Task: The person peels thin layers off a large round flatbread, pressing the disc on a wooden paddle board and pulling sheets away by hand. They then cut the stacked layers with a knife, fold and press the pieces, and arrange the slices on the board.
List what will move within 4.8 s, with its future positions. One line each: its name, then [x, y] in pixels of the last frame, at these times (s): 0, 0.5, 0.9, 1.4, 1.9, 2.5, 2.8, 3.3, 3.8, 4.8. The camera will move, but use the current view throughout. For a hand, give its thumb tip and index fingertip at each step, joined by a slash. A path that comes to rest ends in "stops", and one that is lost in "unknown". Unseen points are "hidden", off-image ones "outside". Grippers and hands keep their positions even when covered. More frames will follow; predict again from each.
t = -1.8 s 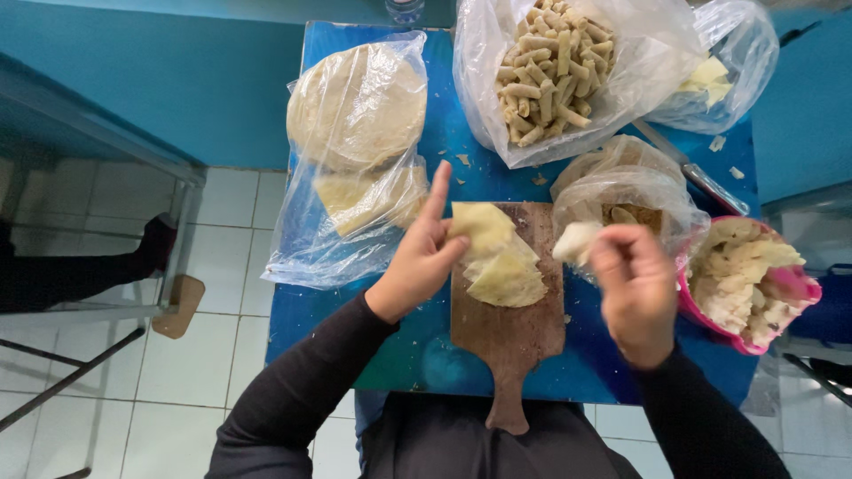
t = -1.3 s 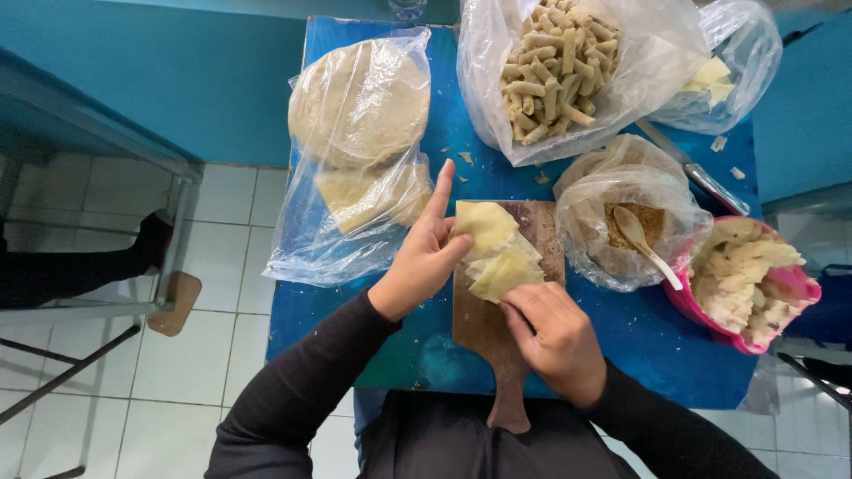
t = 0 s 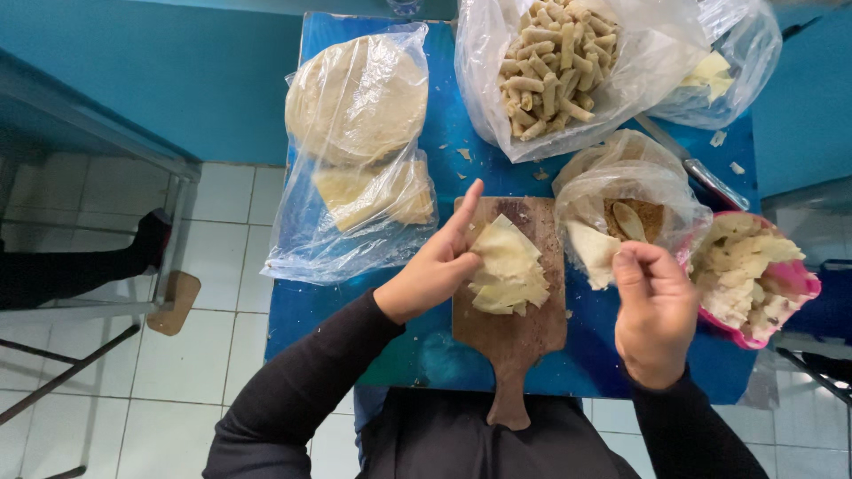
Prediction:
small stack of thin pastry wrapper pieces: [495, 250] [484, 230] [507, 269] [506, 279] [507, 279] [487, 246] [476, 231] [516, 304] [509, 321] [469, 314]
thin pastry wrapper piece: [595, 253] [515, 295] [509, 318] [509, 318] [509, 318] [509, 318] hidden hidden hidden hidden
thin pastry wrapper piece: hidden hidden hidden hidden hidden [570, 283] [508, 309] [509, 334] hidden hidden
left hand: [474, 264]/[477, 182] [456, 244]/[456, 167] [471, 275]/[498, 193] [492, 288]/[503, 203] [488, 282]/[500, 204] [461, 249]/[463, 173] [455, 234]/[437, 159] [490, 318]/[492, 227] [490, 314]/[467, 233] [453, 296]/[417, 235]
right hand: [617, 257]/[611, 251] [507, 326]/[509, 315] [515, 310]/[517, 288] [531, 297]/[532, 294] [523, 301]/[524, 290] [582, 281]/[579, 280] [512, 345]/[513, 328] [528, 315]/[541, 277] [533, 328]/[533, 317] [528, 315]/[523, 305]

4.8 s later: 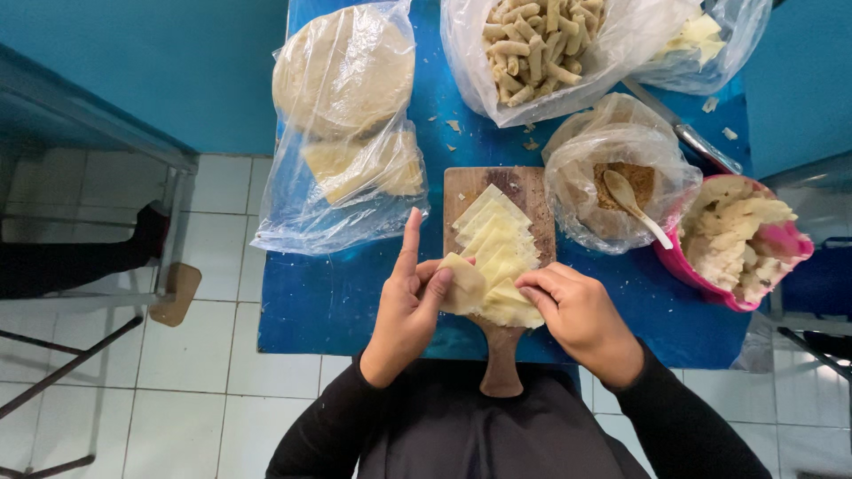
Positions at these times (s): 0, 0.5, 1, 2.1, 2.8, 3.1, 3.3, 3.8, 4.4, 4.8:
small stack of thin pastry wrapper pieces: [461, 283] [510, 316] [511, 314] stops
left hand: [448, 274]/[411, 214] [490, 326]/[469, 248] [484, 322]/[474, 265] [489, 331]/[461, 269] [516, 376]/[501, 277] [512, 369]/[506, 277] [505, 362]/[496, 276] [524, 323]/[470, 246] [527, 307]/[476, 225] [486, 297]/[468, 289]
right hand: [524, 292]/[519, 282] [518, 319]/[522, 289] [516, 321]/[528, 295] [679, 297]/[710, 278] [683, 302]/[715, 283] [695, 302]/[726, 291] [695, 305]/[732, 290] [550, 312]/[526, 275] [529, 272]/[541, 213] [576, 254]/[539, 228]

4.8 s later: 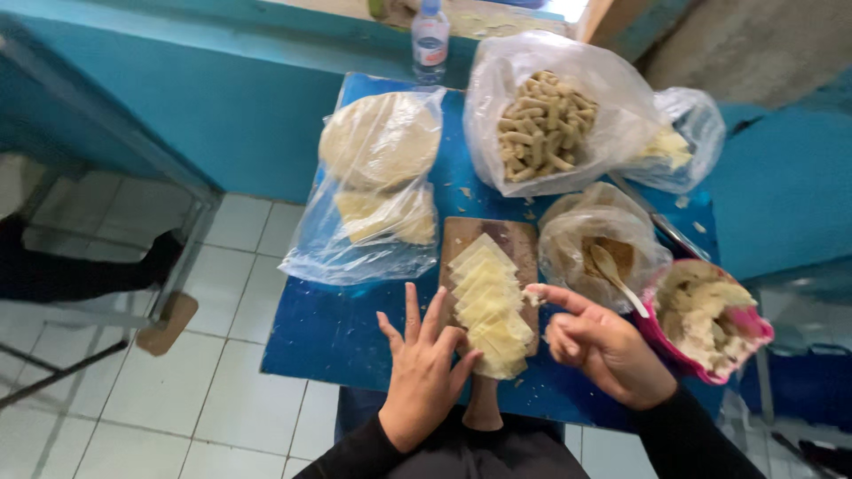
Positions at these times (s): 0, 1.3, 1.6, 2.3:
left hand: [477, 354]/[461, 344] [467, 377]/[450, 327] [485, 410]/[488, 332] [478, 419]/[461, 317]
right hand: [566, 321]/[533, 294] [691, 368]/[659, 346] [704, 368]/[677, 353] [700, 384]/[673, 362]

